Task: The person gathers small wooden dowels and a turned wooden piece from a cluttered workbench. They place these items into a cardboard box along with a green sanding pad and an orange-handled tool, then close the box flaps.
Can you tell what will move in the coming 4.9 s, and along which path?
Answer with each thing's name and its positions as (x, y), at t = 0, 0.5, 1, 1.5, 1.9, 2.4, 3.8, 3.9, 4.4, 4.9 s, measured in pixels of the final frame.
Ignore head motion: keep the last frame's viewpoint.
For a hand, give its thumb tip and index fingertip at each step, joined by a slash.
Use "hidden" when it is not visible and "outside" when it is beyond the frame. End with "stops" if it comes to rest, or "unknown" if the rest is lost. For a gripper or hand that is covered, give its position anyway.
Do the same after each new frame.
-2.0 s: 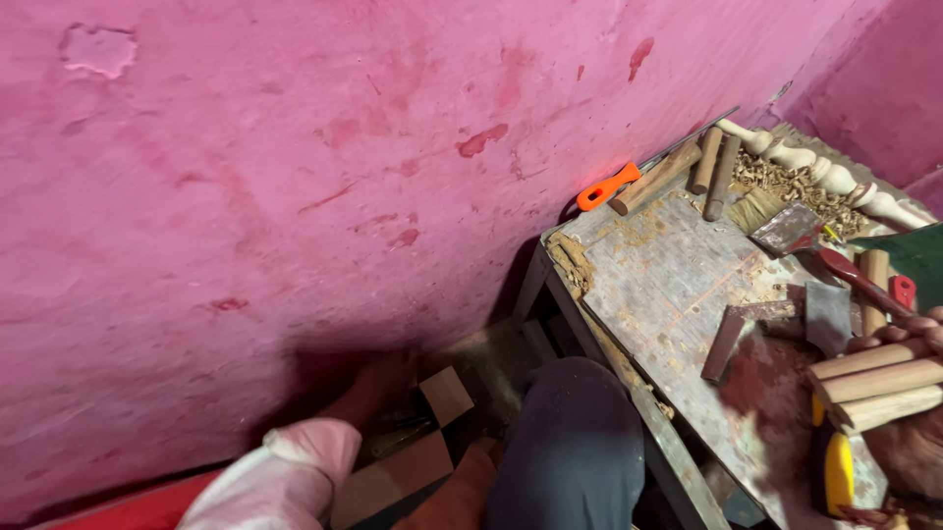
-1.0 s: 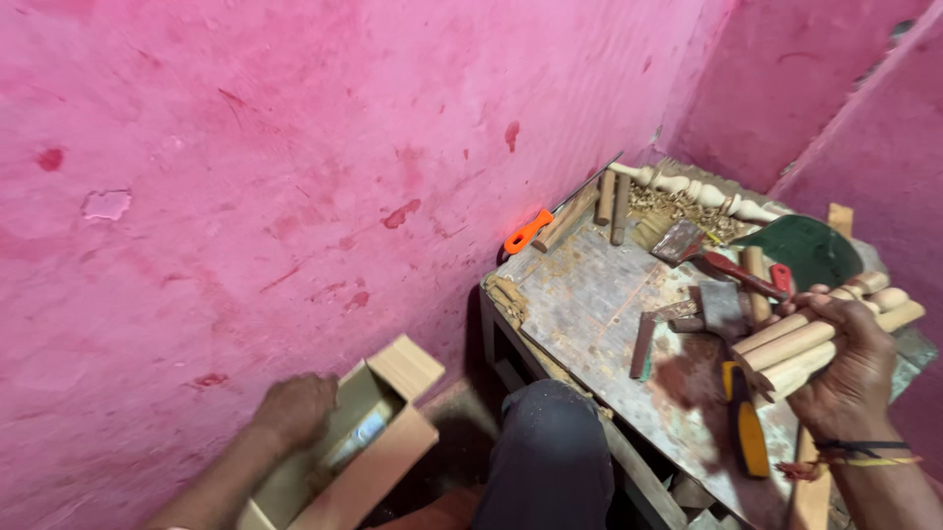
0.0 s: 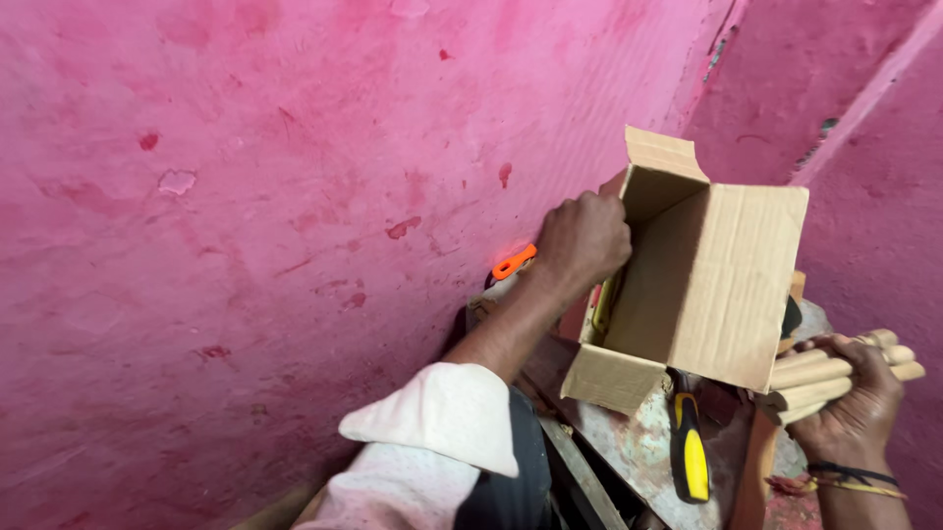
open cardboard box: (670, 280) (649, 262) (632, 244) (608, 228) (602, 231) (608, 230) (623, 265) (632, 269) (640, 278) (562, 241)
bundle of wooden dowels: (828, 374) (820, 370) (818, 373) (706, 150) (651, 228) (645, 267) (638, 358) (637, 363) (625, 360) (555, 294)
left hand: (616, 226)/(606, 228) (606, 233)/(598, 234) (606, 248)/(571, 226) (601, 249)/(578, 243) (605, 267)/(566, 242) (605, 290)/(561, 248) (608, 267)/(569, 235) (610, 266)/(573, 231) (611, 262)/(589, 223) (532, 228)/(519, 193)
right hand: (845, 344)/(850, 350) (841, 339)/(842, 344) (825, 334)/(825, 336) (671, 139)/(673, 121) (622, 203)/(621, 210) (611, 245)/(614, 260) (589, 289)/(597, 297) (595, 303)/(598, 306) (590, 311)/(604, 305) (807, 242)/(785, 235)

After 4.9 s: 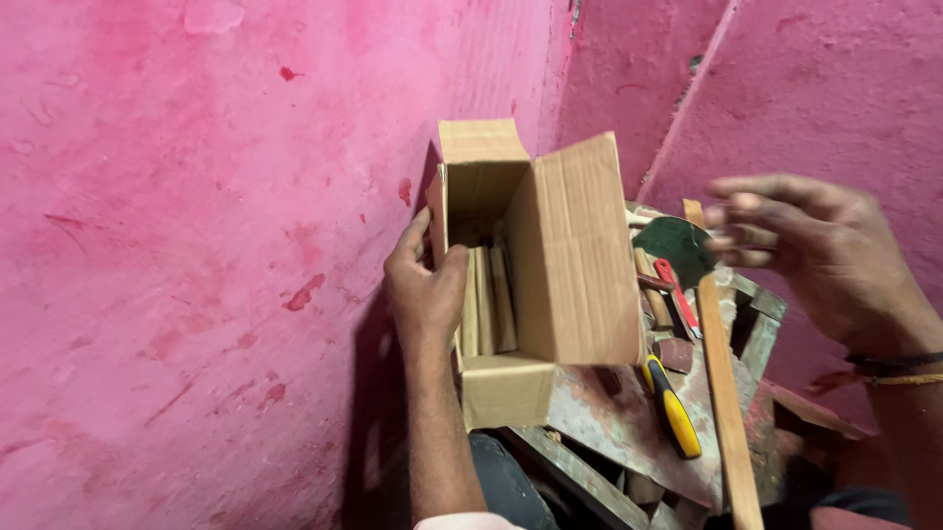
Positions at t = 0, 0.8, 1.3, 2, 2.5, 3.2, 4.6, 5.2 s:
light wooden dowel: (653, 290) (653, 290) (645, 261) (658, 246) (543, 228) hidden hidden hidden
left hand: (456, 249)/(426, 208) (469, 252)/(442, 217) (471, 252)/(440, 218) (473, 245)/(436, 215) (474, 248)/(432, 218) (471, 273)/(435, 217) (441, 282)/(434, 236) (440, 278)/(409, 235)
right hand: (758, 203)/(729, 196) (640, 306)/(641, 300) (628, 290)/(632, 289) (650, 254)/(670, 260) (531, 216)/(546, 173) (471, 291)/(466, 258) (524, 230)/(532, 229) (574, 202)/(582, 209)

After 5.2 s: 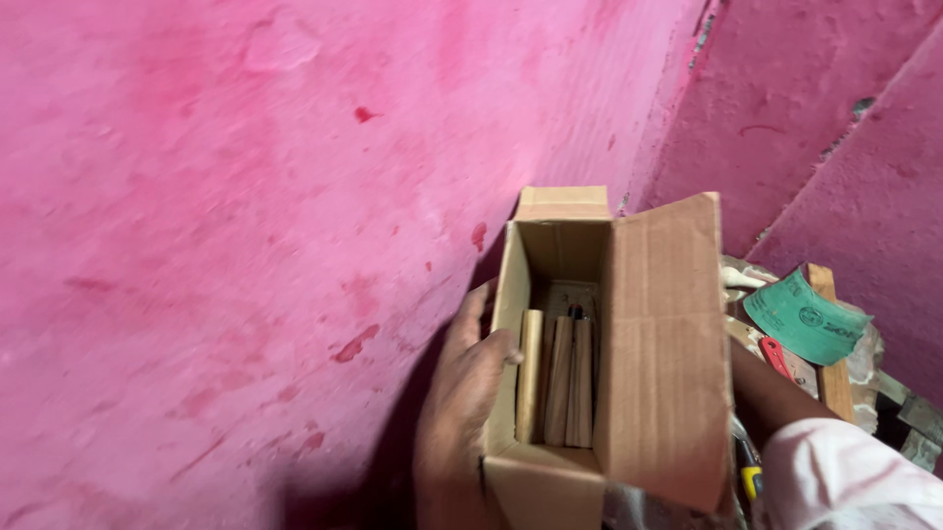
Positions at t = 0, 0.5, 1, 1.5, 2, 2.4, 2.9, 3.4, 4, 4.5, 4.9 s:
open cardboard box: (582, 353) (605, 340) (615, 350) (620, 350) (624, 355) (630, 350) (629, 366) (641, 348) (648, 351) (637, 354) (631, 347)
pair of brown wooden dowels: hidden (832, 223) (565, 325) hidden hidden hidden hidden hidden hidden hidden hidden
turned wooden spindle: (740, 278) hidden hidden hidden hidden hidden hidden hidden (765, 183) (837, 163) (882, 64)
left hand: (516, 349)/(482, 281) (549, 343)/(502, 279) (545, 363)/(506, 293) (553, 358)/(506, 292) (568, 348)/(516, 293) (576, 336)/(522, 287) (605, 325)/(586, 257) (600, 316)/(587, 259) (602, 321)/(587, 264) (586, 321)/(573, 257) (560, 315)/(513, 260)
right hand: (680, 255)/(687, 262) (838, 160)/(782, 189) (546, 335)/(558, 336) (562, 375)/(570, 354) (573, 393)/(577, 381) (624, 430)/(606, 387) (737, 283)/(736, 272) (697, 276)/(706, 268) (740, 246)/(769, 234) (861, 159)/(814, 177) outside/(904, 3)

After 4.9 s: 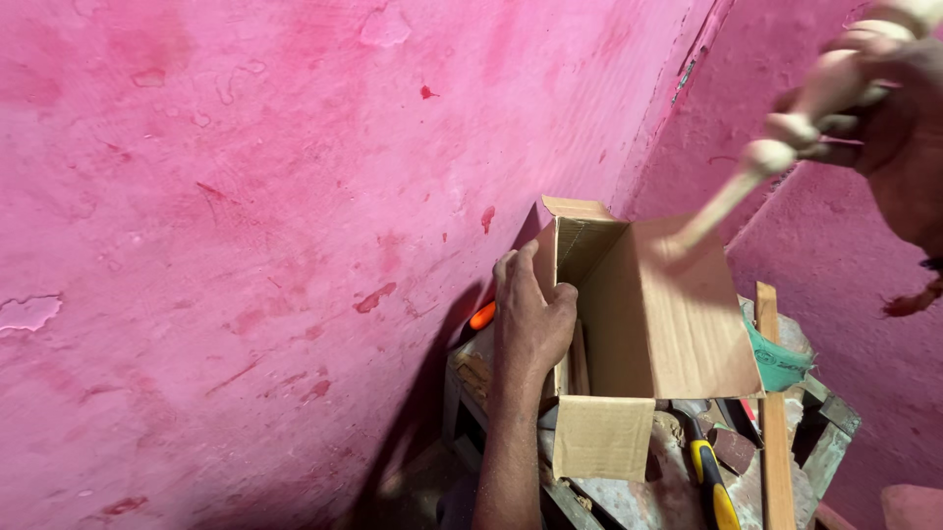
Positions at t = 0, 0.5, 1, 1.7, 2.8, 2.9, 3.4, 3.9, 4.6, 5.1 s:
turned wooden spindle: (810, 110) (625, 211) (593, 241) (590, 248) (586, 247) (584, 242) (576, 238) (568, 235) (584, 245) (599, 245)
paintbrush with dark red handle: hidden hidden hidden hidden (845, 176) (794, 214) (661, 276) (586, 333) (589, 360) (595, 362)
left hand: (563, 286)/(527, 241) (560, 287)/(527, 246) (582, 295)/(564, 220) (603, 265)/(582, 226) (601, 267)/(584, 228) (599, 263)/(583, 233) (590, 252)/(572, 234) (583, 252)/(565, 224) (598, 260)/(585, 233) (607, 267)/(594, 245)
right hand: (892, 59)/(826, 72) (602, 245)/(599, 243) (573, 270)/(578, 255) (795, 363)/(787, 342) (849, 238)/(838, 250) (830, 207)/(822, 218) (753, 114)/(752, 135) (594, 255)/(602, 259) (582, 378)/(580, 312) (577, 355)/(559, 293)

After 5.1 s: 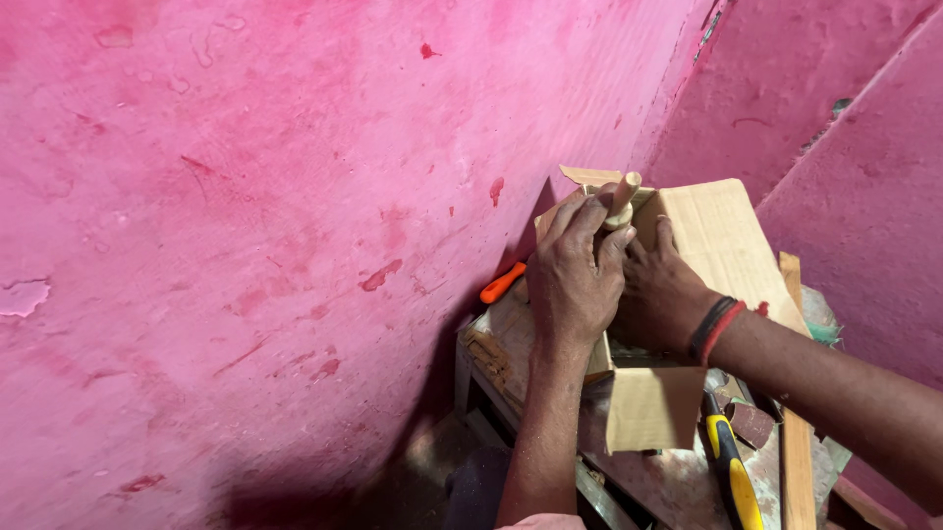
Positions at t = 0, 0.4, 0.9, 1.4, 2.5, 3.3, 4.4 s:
open cardboard box: (651, 287) (655, 302) (651, 300) (659, 300) (641, 274) (671, 276) (675, 278)
turned wooden spindle: (619, 211) (617, 221) (607, 225) (596, 246) (606, 214) (629, 244) (650, 290)
scraper with yellow and black handle: (725, 453) (725, 453) (725, 453) (758, 471) (832, 439) (745, 440) (714, 529)
left hand: (628, 234)/(613, 211) (631, 233)/(615, 203) (634, 241)/(616, 201) (647, 258)/(622, 222) (649, 225)/(629, 210) (676, 254)/(636, 194) (693, 407)/(666, 423)
right hand: (595, 327)/(575, 264) (615, 342)/(623, 329) (736, 389)/(755, 406) (700, 421)/(720, 419) (796, 401)/(813, 407) (731, 417)/(748, 425) (699, 527)/(722, 515)

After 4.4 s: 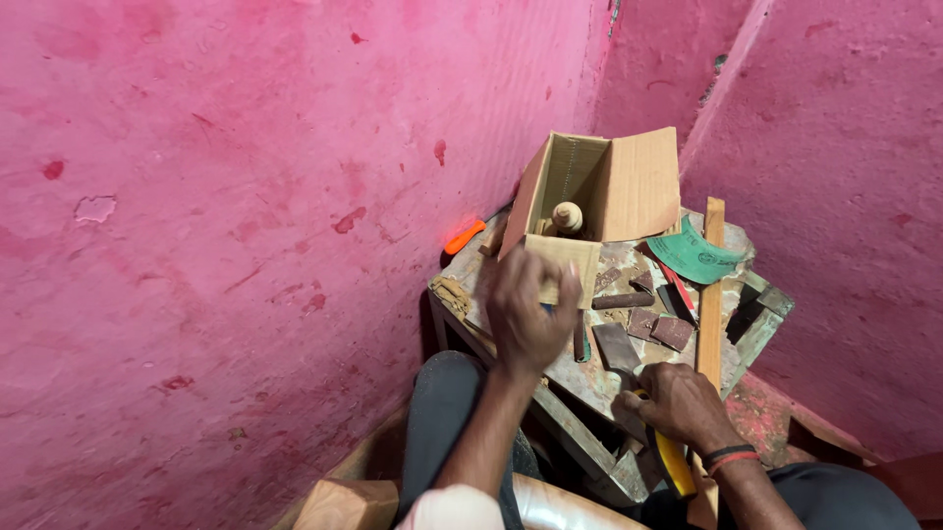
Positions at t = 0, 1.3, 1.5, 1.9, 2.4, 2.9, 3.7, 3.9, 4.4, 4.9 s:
folded gray sandpaper piece: (673, 302) (693, 281) (686, 296) (663, 285) (683, 248) (712, 213) (727, 231) (723, 223) (712, 202) (706, 226)
rolled brown sandpaper piece: (622, 300) (631, 296) (642, 297) hidden hidden hidden hidden hidden hidden (670, 317)
left hand: (569, 267)/(554, 284) (626, 344)/(629, 313) (623, 322)/(641, 297) (627, 320)/(635, 287) (633, 302)/(621, 268) (631, 303)/(626, 275) (664, 313)/(670, 291) (660, 317)/(657, 298) (659, 306)/(659, 291) (673, 271)/(662, 270)
right hand: (624, 399)/(645, 392) (708, 306)/(715, 308) (695, 336)/(701, 331) (675, 336)/(682, 307) (692, 281)/(697, 282) (719, 250)/(713, 245) (734, 234)/(721, 252) (676, 277)/(684, 266) (702, 243)/(709, 236) (693, 265)/(690, 286)

